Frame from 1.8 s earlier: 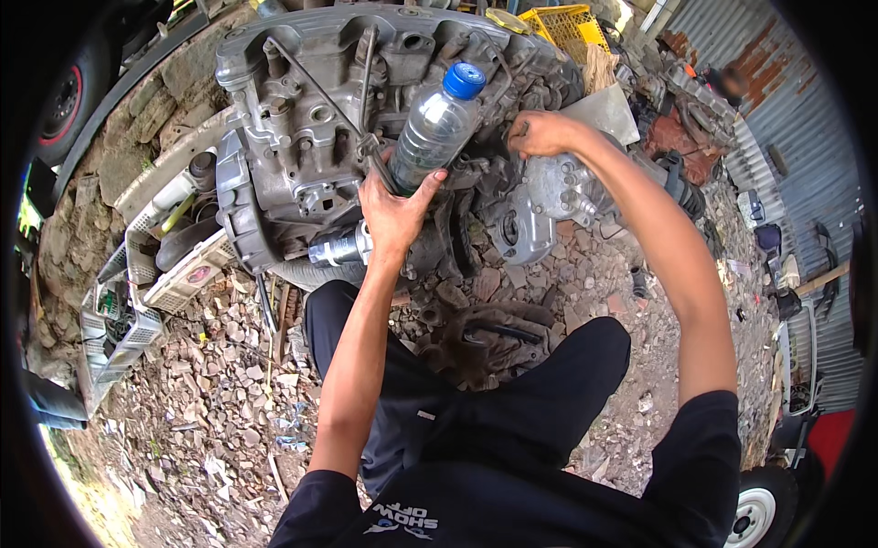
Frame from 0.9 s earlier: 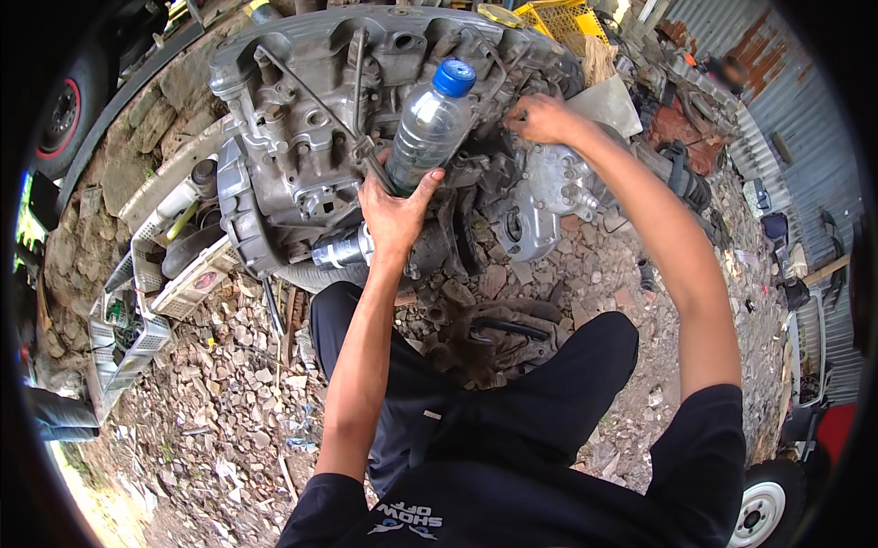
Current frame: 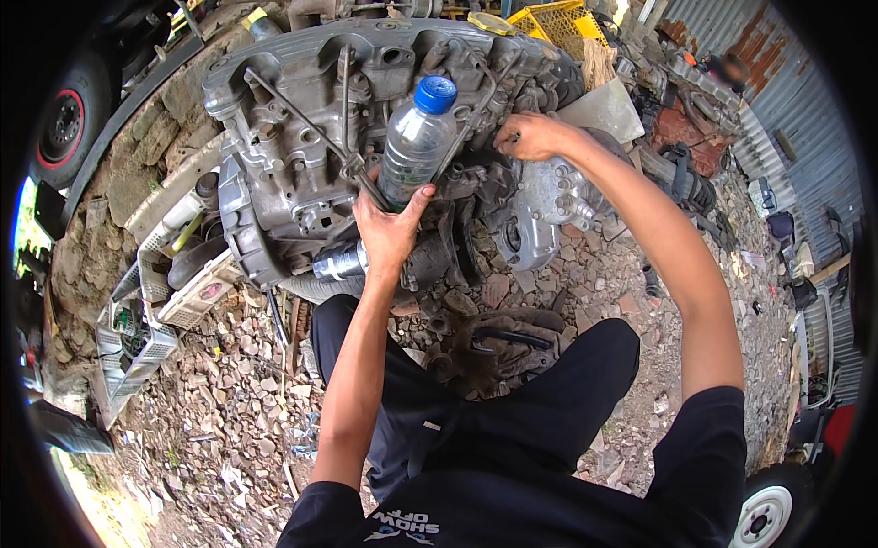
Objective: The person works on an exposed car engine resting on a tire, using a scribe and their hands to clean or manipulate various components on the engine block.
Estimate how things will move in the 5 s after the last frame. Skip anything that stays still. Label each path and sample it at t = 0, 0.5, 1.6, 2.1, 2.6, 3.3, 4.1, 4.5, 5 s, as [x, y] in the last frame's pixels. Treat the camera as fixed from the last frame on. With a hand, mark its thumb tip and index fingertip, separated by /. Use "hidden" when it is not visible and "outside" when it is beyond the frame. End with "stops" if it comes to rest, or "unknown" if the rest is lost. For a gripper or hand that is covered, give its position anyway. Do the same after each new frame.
clear plastic bottle with blue cap: [416, 145] [414, 145] [409, 145] [412, 144] [411, 145] [406, 144] [397, 147] stops
thin metal scribe: [510, 138] [513, 130] [486, 131] [488, 139] [474, 139] [494, 191] [491, 197] [487, 203] [478, 203]
right hand: [500, 146]/[500, 142] [500, 146]/[502, 141] [475, 136]/[485, 136] [482, 141]/[491, 144] [463, 140]/[472, 135] [490, 173]/[486, 166] [480, 182]/[471, 174] [481, 186]/[471, 180] [469, 196]/[459, 190]

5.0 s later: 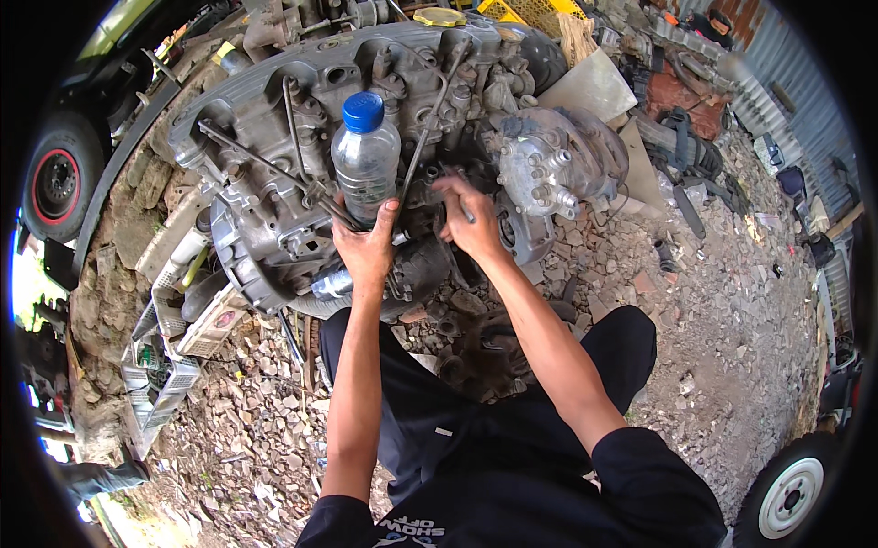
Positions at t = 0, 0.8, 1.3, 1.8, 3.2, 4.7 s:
clear plastic bottle with blue cap: [365, 162] [366, 156] [376, 156] stops
thin metal scribe: [461, 203] [460, 193] [465, 170] [476, 133] [478, 134] [457, 210]
right hand: [451, 197]/[440, 192] [463, 188]/[455, 182] [463, 177]/[452, 172] [476, 146]/[475, 143] [478, 150]/[474, 149] [461, 211]/[475, 204]

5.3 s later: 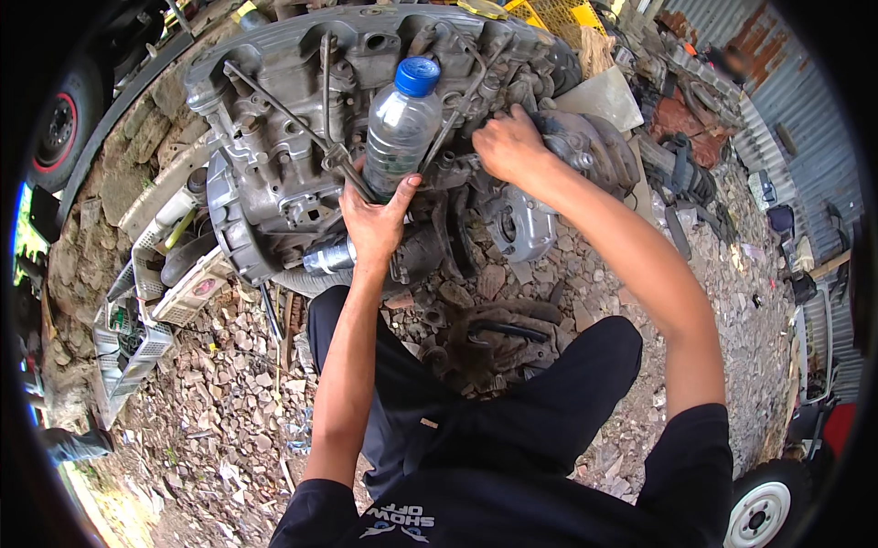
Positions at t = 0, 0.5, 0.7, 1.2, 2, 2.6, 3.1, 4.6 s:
clear plastic bottle with blue cap: [402, 130] [397, 133] [397, 133] [394, 131] [406, 130] [407, 130] [397, 133] [377, 143]
thin metal scribe: hidden hidden hidden [478, 182] [471, 172] [466, 165] [469, 164] [479, 211]
left hand: [416, 177]/[373, 162] [416, 176]/[373, 160] [416, 176]/[375, 160] [415, 175]/[374, 160] [422, 177]/[378, 161] [421, 174]/[378, 160] [440, 187]/[441, 170] [432, 149]/[452, 117]
right hand: [486, 151]/[488, 150] [476, 161]/[475, 159] [478, 178]/[477, 175] [478, 161]/[489, 138] [472, 166]/[475, 161] [473, 165]/[477, 160] [473, 172]/[480, 164] [478, 200]/[479, 190]

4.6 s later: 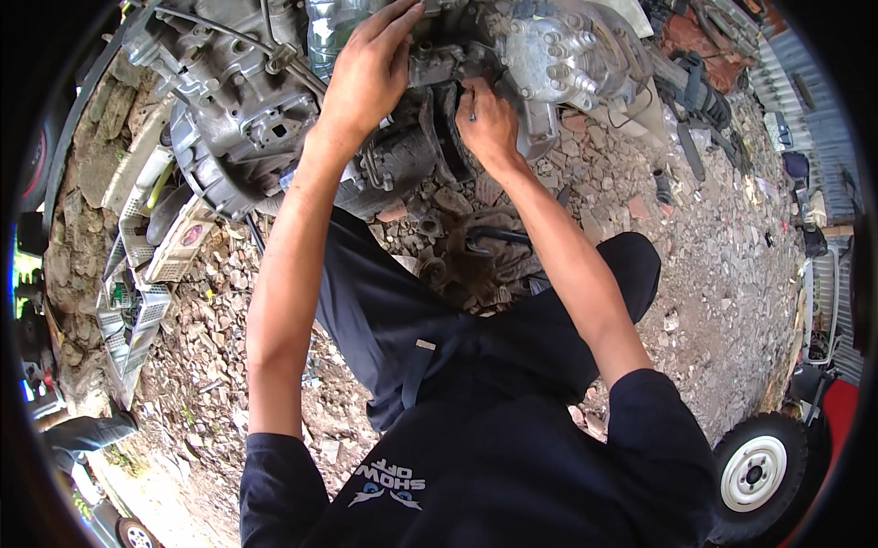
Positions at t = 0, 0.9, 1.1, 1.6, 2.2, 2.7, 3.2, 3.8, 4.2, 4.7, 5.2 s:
clear plastic bottle with blue cap: [332, 30] outside outside outside [412, 125] [418, 117] [416, 132] [420, 129] [436, 120] [427, 123] [429, 118]
thin metal scribe: [472, 105] [482, 105] [469, 76] [447, 75] [461, 72] [475, 76] [472, 73] [483, 74] [492, 56] outside [505, 7]
left hand: [404, 33]/outside [396, 3]/outside [400, 6]/outside [388, 1]/[336, 2] [445, 154]/[423, 132] [450, 145]/[417, 123] [445, 161]/[421, 134] [448, 162]/[426, 136] [455, 160]/[434, 134] [453, 159]/[430, 128] [453, 152]/[426, 130]
right hand: [470, 93]/[471, 83] [473, 77]/[479, 58] [455, 53]/[456, 40] [443, 60]/[440, 41] [450, 52]/[443, 40] [460, 54]/[455, 44] [460, 50]/[454, 41] [477, 58]/[476, 47] [474, 43]/[472, 32] [486, 13]/[489, 1] [485, 29]/[491, 25]

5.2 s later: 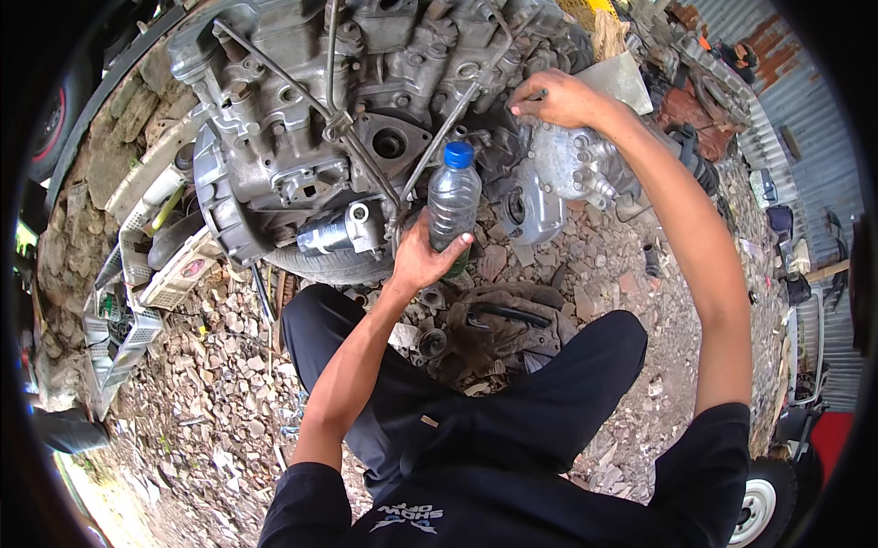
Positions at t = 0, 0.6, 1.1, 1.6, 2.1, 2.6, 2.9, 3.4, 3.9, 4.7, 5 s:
clear plastic bottle with blue cap: [453, 203] [458, 202] [458, 200] [455, 200] [480, 219] [475, 206] [482, 204] [467, 208] [462, 225] [452, 190] [460, 224]
thin metal scribe: [532, 97] [532, 94] [526, 90] [517, 103] [550, 64] [529, 74] [523, 73] [519, 77] [535, 245] [514, 186] [507, 190]
left hand: [471, 237]/[444, 210] [474, 238]/[445, 212] [475, 236]/[448, 210] [473, 235]/[444, 208] [498, 243]/[467, 231] [497, 211]/[453, 224] [506, 215]/[456, 227] [494, 219]/[451, 220] [479, 263]/[439, 217] [481, 230]/[446, 190] [471, 260]/[441, 216]
right hand: [513, 119]/[517, 113] [507, 120]/[515, 110] [503, 107]/[513, 111] [498, 113]/[512, 113] [508, 67]/[518, 86] [495, 75]/[500, 86] [491, 77]/[495, 81] [499, 75]/[512, 77] [519, 230]/[514, 217] [501, 166]/[500, 155] [496, 165]/[495, 154]

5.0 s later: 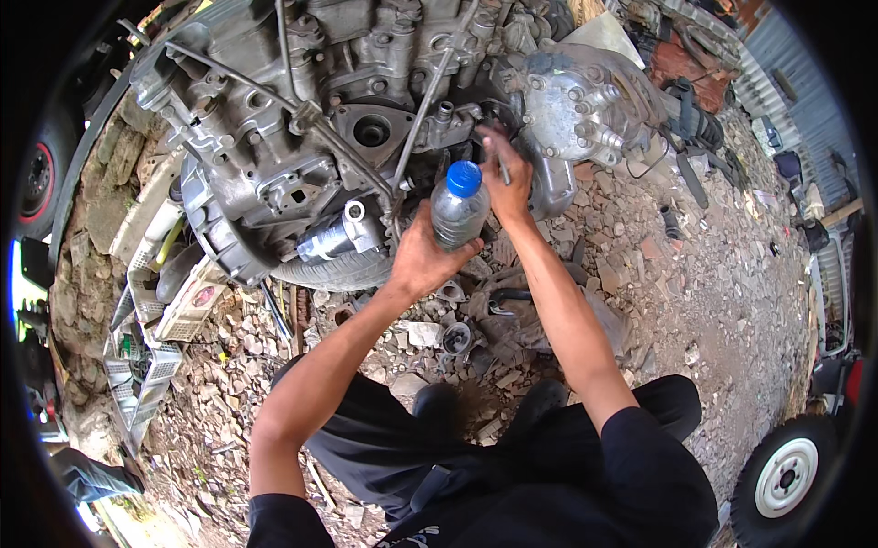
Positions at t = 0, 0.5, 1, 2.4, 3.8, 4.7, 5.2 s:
clear plastic bottle with blue cap: [458, 210] [457, 177] [455, 163] [447, 204] [455, 197] [453, 200] [446, 199]
thin metal scribe: [502, 166] [495, 177] [499, 159] [533, 169] [506, 153] stops
left hand: [476, 245]/[438, 205] [476, 206]/[440, 180] [472, 189]/[424, 165] [471, 241]/[444, 199] [473, 236]/[441, 198] stops
right hand: [485, 142]/[482, 130] [497, 164]/[483, 142] [508, 161]/[488, 143] [514, 155]/[504, 154] [495, 150]/[504, 142] [493, 142]/[497, 124] [496, 128]/[491, 118]

